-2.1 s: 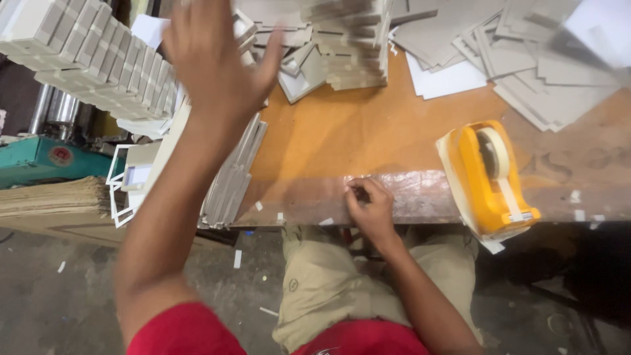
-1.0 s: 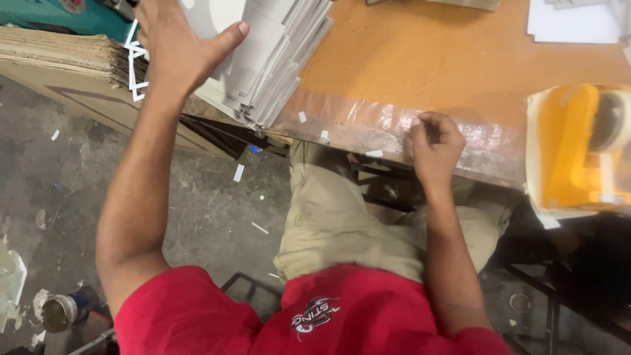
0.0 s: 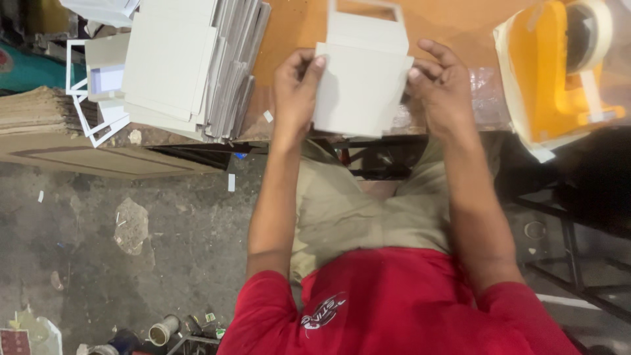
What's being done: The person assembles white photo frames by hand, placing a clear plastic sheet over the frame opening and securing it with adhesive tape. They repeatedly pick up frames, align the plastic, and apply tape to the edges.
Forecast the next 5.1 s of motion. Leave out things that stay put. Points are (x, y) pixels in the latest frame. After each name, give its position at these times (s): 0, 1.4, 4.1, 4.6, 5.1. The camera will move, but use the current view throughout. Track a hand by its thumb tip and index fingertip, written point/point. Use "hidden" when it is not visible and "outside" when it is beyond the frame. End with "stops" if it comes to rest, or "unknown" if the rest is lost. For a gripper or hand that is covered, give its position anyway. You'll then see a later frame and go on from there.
white cardboard frame with window cutout: (363, 71) (377, 55) hidden (381, 83) (377, 77)
left hand: (324, 58)/(326, 57) (346, 65)/(343, 56) unknown
right hand: (412, 67)/(424, 38) (422, 79)/(447, 67) (587, 144)/(598, 142) (594, 156)/(605, 157) (492, 101)/(499, 101)

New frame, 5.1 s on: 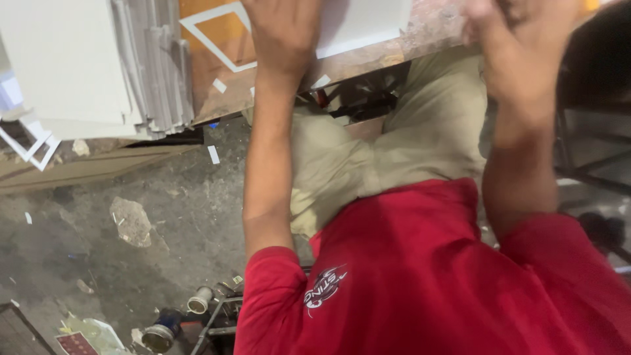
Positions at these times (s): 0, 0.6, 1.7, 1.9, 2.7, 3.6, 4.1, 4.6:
white cardboard frame with window cutout: (323, 22) (324, 44) (327, 49) (329, 47) (328, 49) (328, 50) (318, 42) (318, 39)
small strip of masking tape: hidden hidden (409, 20) (409, 17) (405, 22) (391, 28) hidden hidden
left hand: (309, 8)/outside (308, 27)/(307, 20) (318, 46)/(313, 51) (318, 48)/(313, 51) (317, 47)/(311, 60) (323, 46)/(312, 61) outside unknown
right hand: (476, 8)/(485, 6) outside/(458, 0) (423, 10)/(422, 21) (424, 6)/(421, 17) (418, 16)/(418, 29) (415, 23)/(434, 18) outside outside

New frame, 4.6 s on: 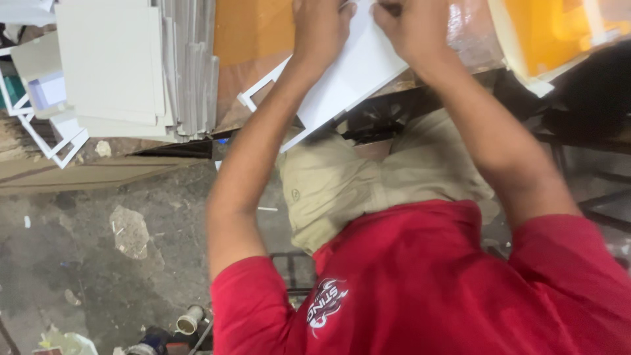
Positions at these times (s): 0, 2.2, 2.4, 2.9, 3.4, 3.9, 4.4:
white cardboard frame with window cutout: (340, 74) hidden (348, 87) (346, 86) (348, 89) (381, 113) (400, 122)
small strip of masking tape: hidden hidden hidden hidden (595, 74) (453, 77) (443, 118)
right hand: (377, 9)/(385, 5) (606, 48)/(607, 50) (593, 57)/(595, 62) (583, 84)/(585, 85) (541, 103)/(586, 84) (452, 89)/(451, 83) (449, 117)/(461, 60)

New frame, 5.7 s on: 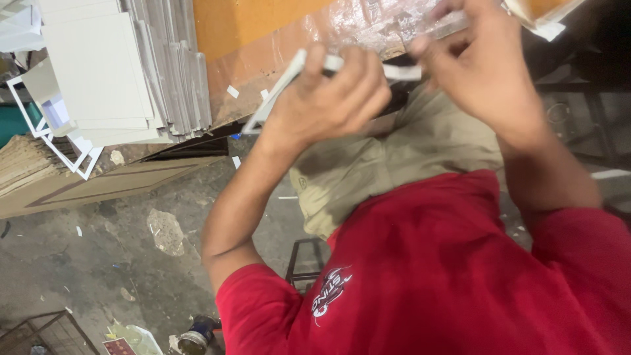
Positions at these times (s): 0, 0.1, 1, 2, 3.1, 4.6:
white cardboard frame with window cutout: (330, 71) (349, 77) (347, 59) (364, 50) (376, 31) (377, 32)
left hand: (369, 80)/(359, 76) (348, 50)/(341, 45) outside outside outside outside
right hand: (416, 43)/(430, 15) (445, 0)/outside outside outside (602, 19)/outside unknown

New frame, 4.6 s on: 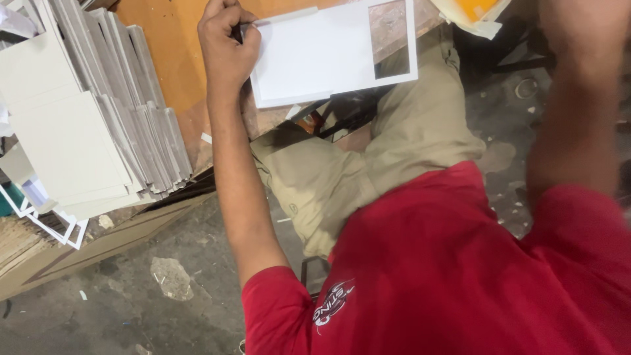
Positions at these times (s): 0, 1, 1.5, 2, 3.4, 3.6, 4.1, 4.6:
white cardboard frame with window cutout: (332, 54) (332, 53) (337, 51) hidden (290, 50) (298, 57) (294, 86) (291, 93)
small strip of masking tape: hidden hidden hidden (456, 57) hidden hidden (310, 64) (287, 64)
small strip of masking tape: hidden hidden hidden (463, 25) hidden hidden outside hidden

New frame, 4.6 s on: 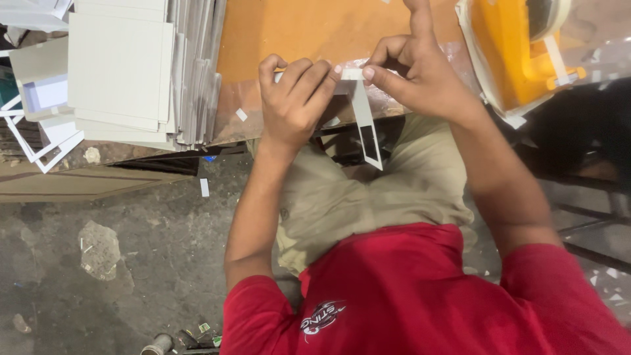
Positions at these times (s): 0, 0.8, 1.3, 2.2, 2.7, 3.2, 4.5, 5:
white cardboard frame with window cutout: (355, 97) (353, 94) (357, 97) (359, 98) (359, 99) (360, 99) (356, 78) (338, 102)
small strip of masking tape: hidden hidden outside outside (370, 5) (373, 5) outside hidden
left hand: (333, 82)/(335, 66) (335, 82)/(336, 65) (337, 85)/(337, 69) (337, 83)/(336, 70) (340, 84)/(339, 72) (340, 84)/(338, 74) (306, 70)/(308, 55) (314, 71)/(310, 63)
right hand: (369, 73)/outside (363, 69)/outside (361, 75)/outside (366, 75)/outside (365, 76)/(376, 2) (363, 77)/(378, 4) (394, 43)/outside (362, 125)/(393, 54)

